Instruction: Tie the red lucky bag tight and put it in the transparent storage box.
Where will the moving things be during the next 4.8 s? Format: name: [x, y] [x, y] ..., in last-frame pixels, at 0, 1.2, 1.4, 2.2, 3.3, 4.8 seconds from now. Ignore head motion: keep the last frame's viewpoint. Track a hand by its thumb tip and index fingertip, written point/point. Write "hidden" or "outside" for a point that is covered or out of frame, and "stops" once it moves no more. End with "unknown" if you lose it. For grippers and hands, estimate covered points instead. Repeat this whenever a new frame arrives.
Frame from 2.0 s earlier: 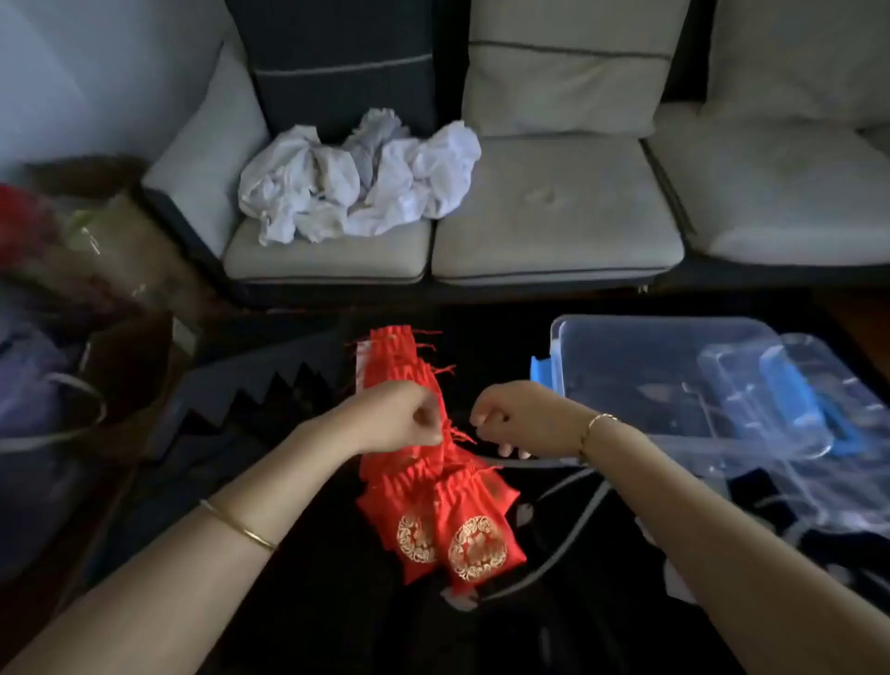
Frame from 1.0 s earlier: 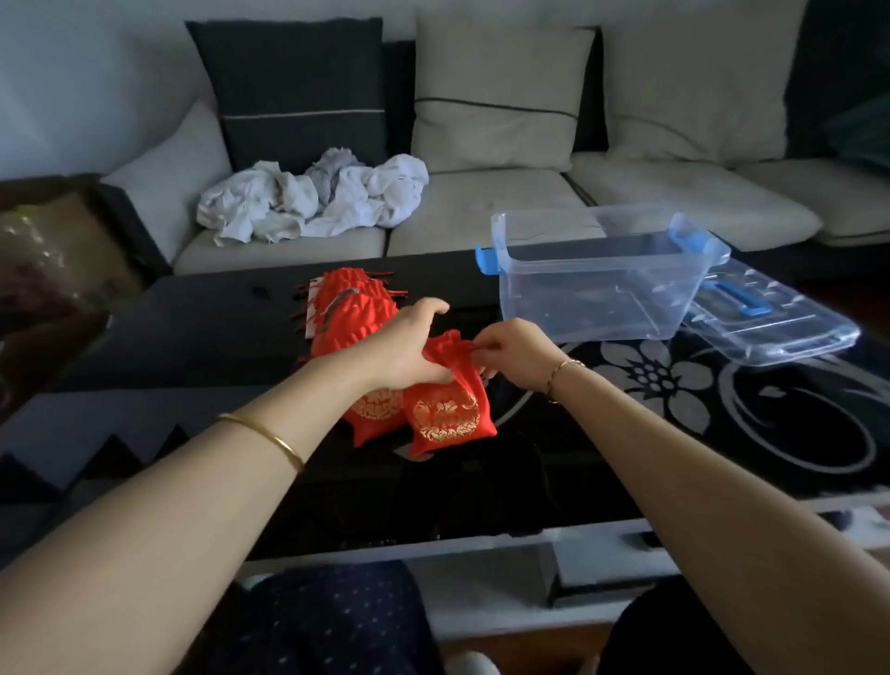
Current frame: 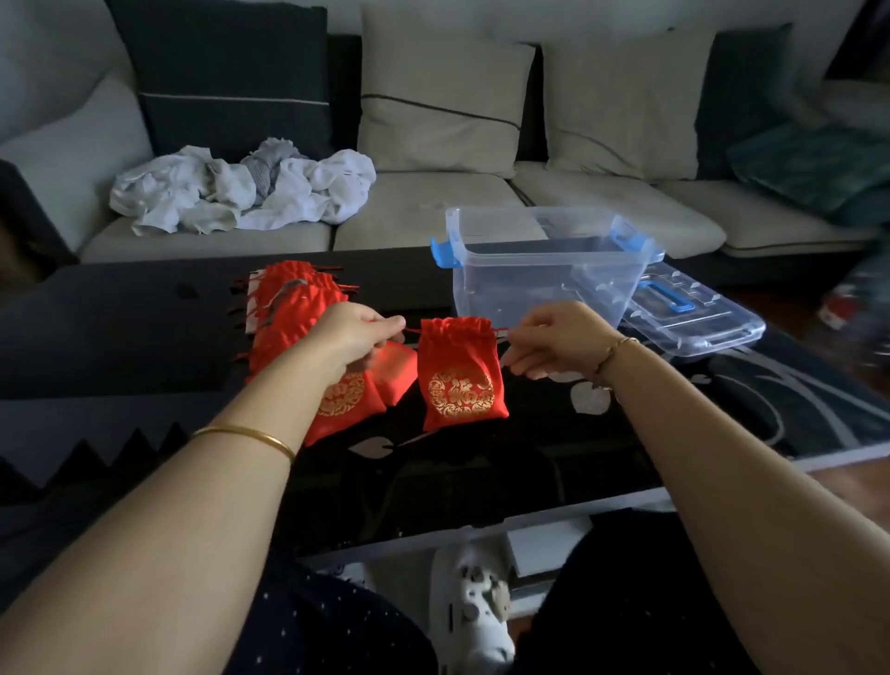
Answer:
red drawstring lucky bag with gold emblem: [460, 373] [442, 362] [442, 366] [428, 367] [442, 355] [452, 375]
left hand: [403, 318]/[402, 338] [453, 291]/[460, 283] [470, 294]/[469, 309] [444, 308]/[471, 287] [381, 281]/[390, 321] [433, 305]/[438, 313]
right hand: [508, 331]/[511, 344] [474, 242]/[471, 270] [466, 227]/[456, 259] [460, 299]/[438, 299] [493, 278]/[500, 296] [441, 314]/[439, 307]

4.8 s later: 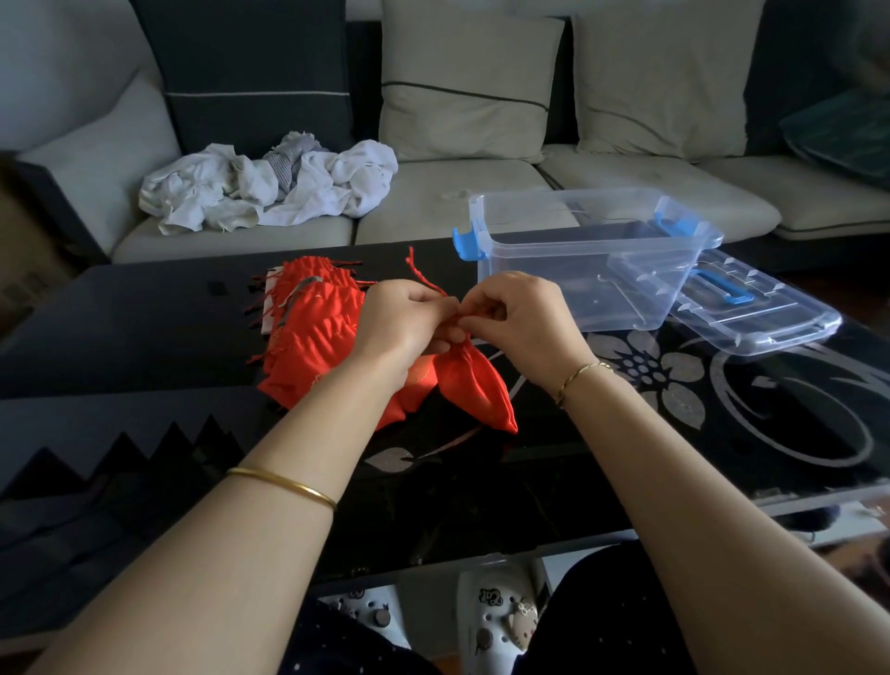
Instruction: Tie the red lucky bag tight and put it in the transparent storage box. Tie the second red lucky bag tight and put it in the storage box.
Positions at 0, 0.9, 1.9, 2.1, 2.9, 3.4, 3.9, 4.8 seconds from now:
red drawstring lucky bag with gold emblem: [476, 383] [473, 380] [525, 294] [548, 172] [517, 309] stops
red drawstring lucky bag with gold emblem: [391, 411] [391, 411] [391, 411] [391, 411] [391, 411] [351, 390] [360, 386] [475, 355]
left hand: [454, 302]/[460, 311] [471, 311]/[465, 308] [472, 203]/[482, 225] [480, 213]/[479, 225] [474, 233]/[472, 240] [316, 331]/[297, 319] [357, 336]/[342, 332] [421, 327]/[421, 335]
right hand: [463, 313]/[460, 305] [471, 314]/[472, 322] [537, 292]/[532, 291] [565, 164]/[566, 154] [532, 250]/[532, 262] [389, 339]/[384, 345] [379, 352]/[388, 355] [544, 320]/[525, 330]

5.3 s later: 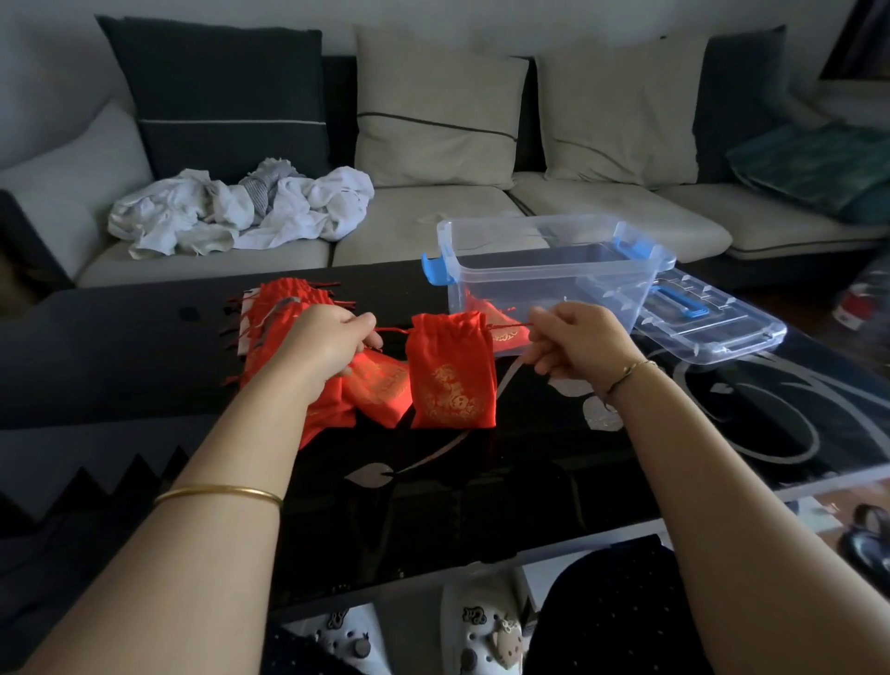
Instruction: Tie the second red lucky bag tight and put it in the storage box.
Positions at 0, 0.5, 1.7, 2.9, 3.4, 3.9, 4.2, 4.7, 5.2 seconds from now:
red drawstring lucky bag with gold emblem: [452, 372] [439, 357] [453, 389] [457, 378] [459, 397] stops
left hand: [369, 314]/[380, 341] [366, 240]/[379, 266] [467, 316]/[472, 306] [404, 300]/[407, 305] [470, 331]/[467, 340] [447, 316]/[449, 326] [445, 320]/[446, 330] [461, 331]/[465, 323] [462, 327]/[455, 320]
right hand: [528, 308]/[531, 335] [558, 269]/[551, 293] [482, 316]/[476, 335] [507, 348]/[509, 359] [474, 270]/[462, 305] [447, 341]/[456, 328] [450, 329]/[446, 327] [458, 328]/[469, 339] [460, 330]/[461, 339]

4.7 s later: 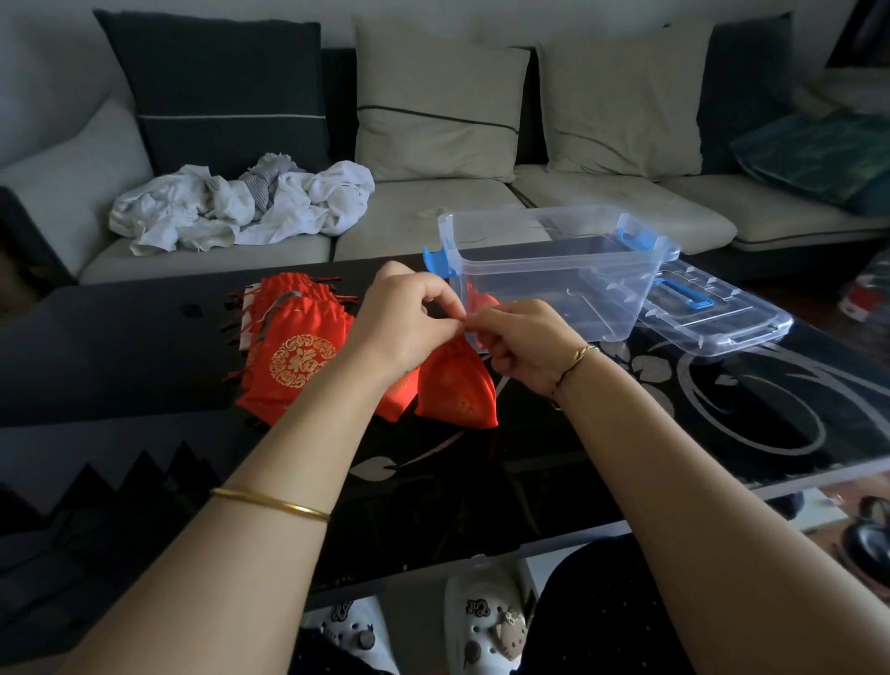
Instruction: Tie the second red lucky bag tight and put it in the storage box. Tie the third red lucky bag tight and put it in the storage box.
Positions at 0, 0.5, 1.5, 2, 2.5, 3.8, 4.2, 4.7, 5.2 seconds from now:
red drawstring lucky bag with gold emblem: [458, 384] [461, 383] [455, 362] [493, 175] [488, 304] stops
red drawstring lucky bag with gold emblem: [296, 365] [296, 365] [296, 365] [296, 365] [296, 365] [411, 341] [455, 370] [452, 372] [453, 360]
left hand: [463, 323]/[467, 315] [463, 320]/[456, 312] [422, 303]/[423, 303] [421, 226]/[425, 218] [372, 269]/[383, 260] [371, 279]/[381, 301] [408, 297]/[417, 297] [404, 295]/[416, 299] [370, 287]/[399, 310]
right hand: [459, 320]/[471, 332] [461, 322]/[463, 331] [467, 381]/[480, 353] [516, 176]/[516, 179] [510, 275]/[515, 286] [447, 365]/[446, 343] [503, 350]/[486, 324] [483, 329]/[477, 335] [520, 312]/[515, 333]

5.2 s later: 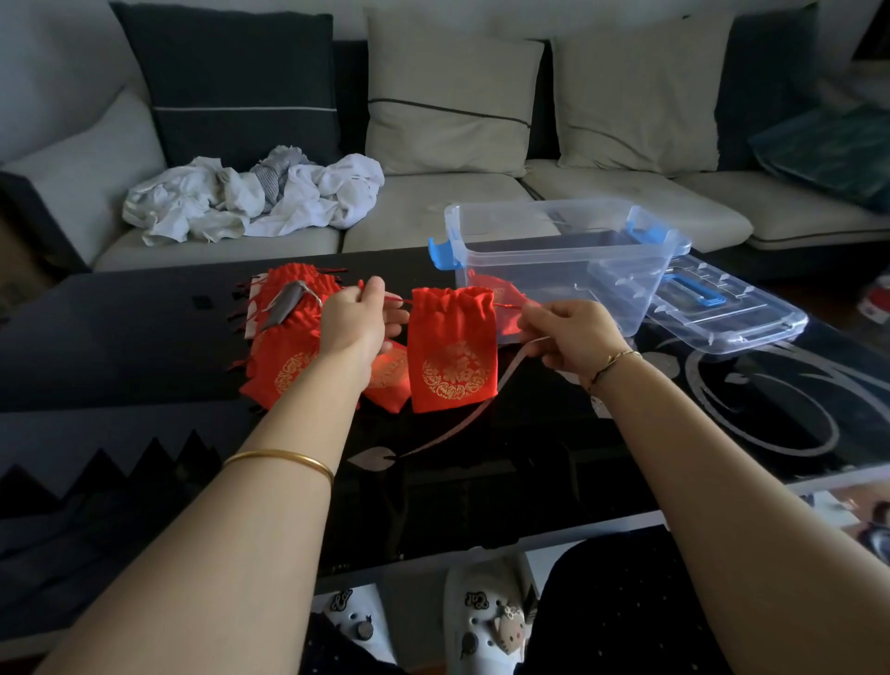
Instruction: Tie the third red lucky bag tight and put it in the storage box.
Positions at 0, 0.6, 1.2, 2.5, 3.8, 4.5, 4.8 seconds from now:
red drawstring lucky bag with gold emblem: [453, 349] [438, 341] [464, 385] [468, 384] [487, 367] [470, 358] [446, 357]
left hand: [374, 276]/[402, 300] [368, 233]/[401, 247] [486, 276]/[493, 286] [463, 286]/[476, 267] [502, 310]/[495, 322] [461, 289]/[463, 297] [446, 290]/[454, 290]
right hand: [525, 304]/[519, 326] [561, 270]/[552, 281] [506, 249]/[483, 279] [485, 281]/[467, 299] [501, 244]/[491, 282] [467, 315]/[470, 303] [466, 304]/[463, 307]

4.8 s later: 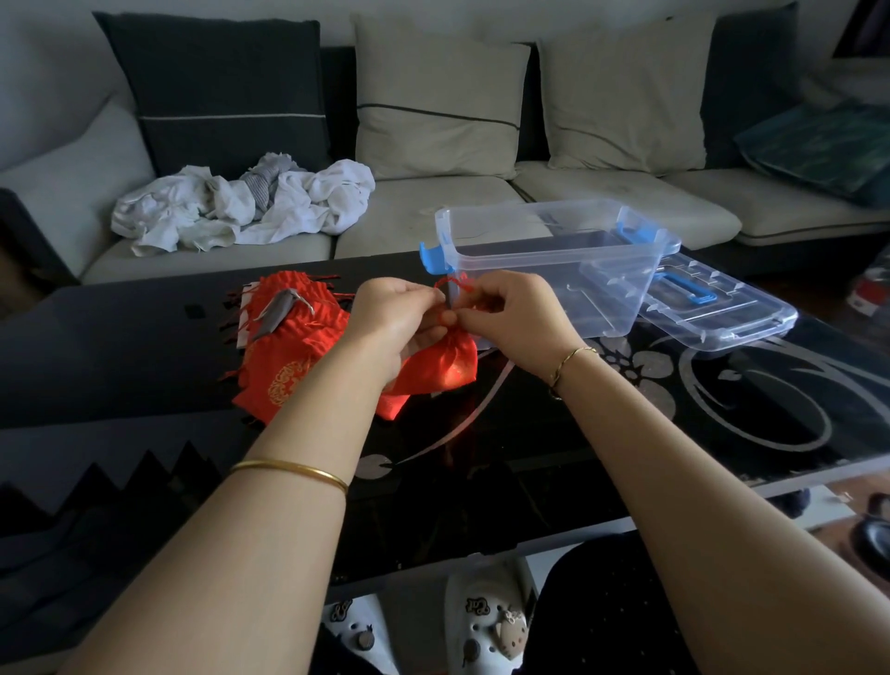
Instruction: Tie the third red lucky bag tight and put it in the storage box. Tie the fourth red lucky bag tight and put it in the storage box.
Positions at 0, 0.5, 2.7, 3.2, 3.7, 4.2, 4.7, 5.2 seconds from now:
red drawstring lucky bag with gold emblem: [439, 363] [452, 380] hidden [485, 293] stops
red drawstring lucky bag with gold emblem: [392, 402] [392, 402] [392, 402] [392, 402] [400, 370] [443, 371] [446, 371] [447, 364]
left hand: [438, 295]/[446, 295] [466, 305]/[467, 299] [387, 259]/[399, 253] [327, 309]/[342, 303] [349, 335]/[345, 346] [426, 336]/[433, 322] [430, 340]/[442, 326] [393, 330]/[394, 333]

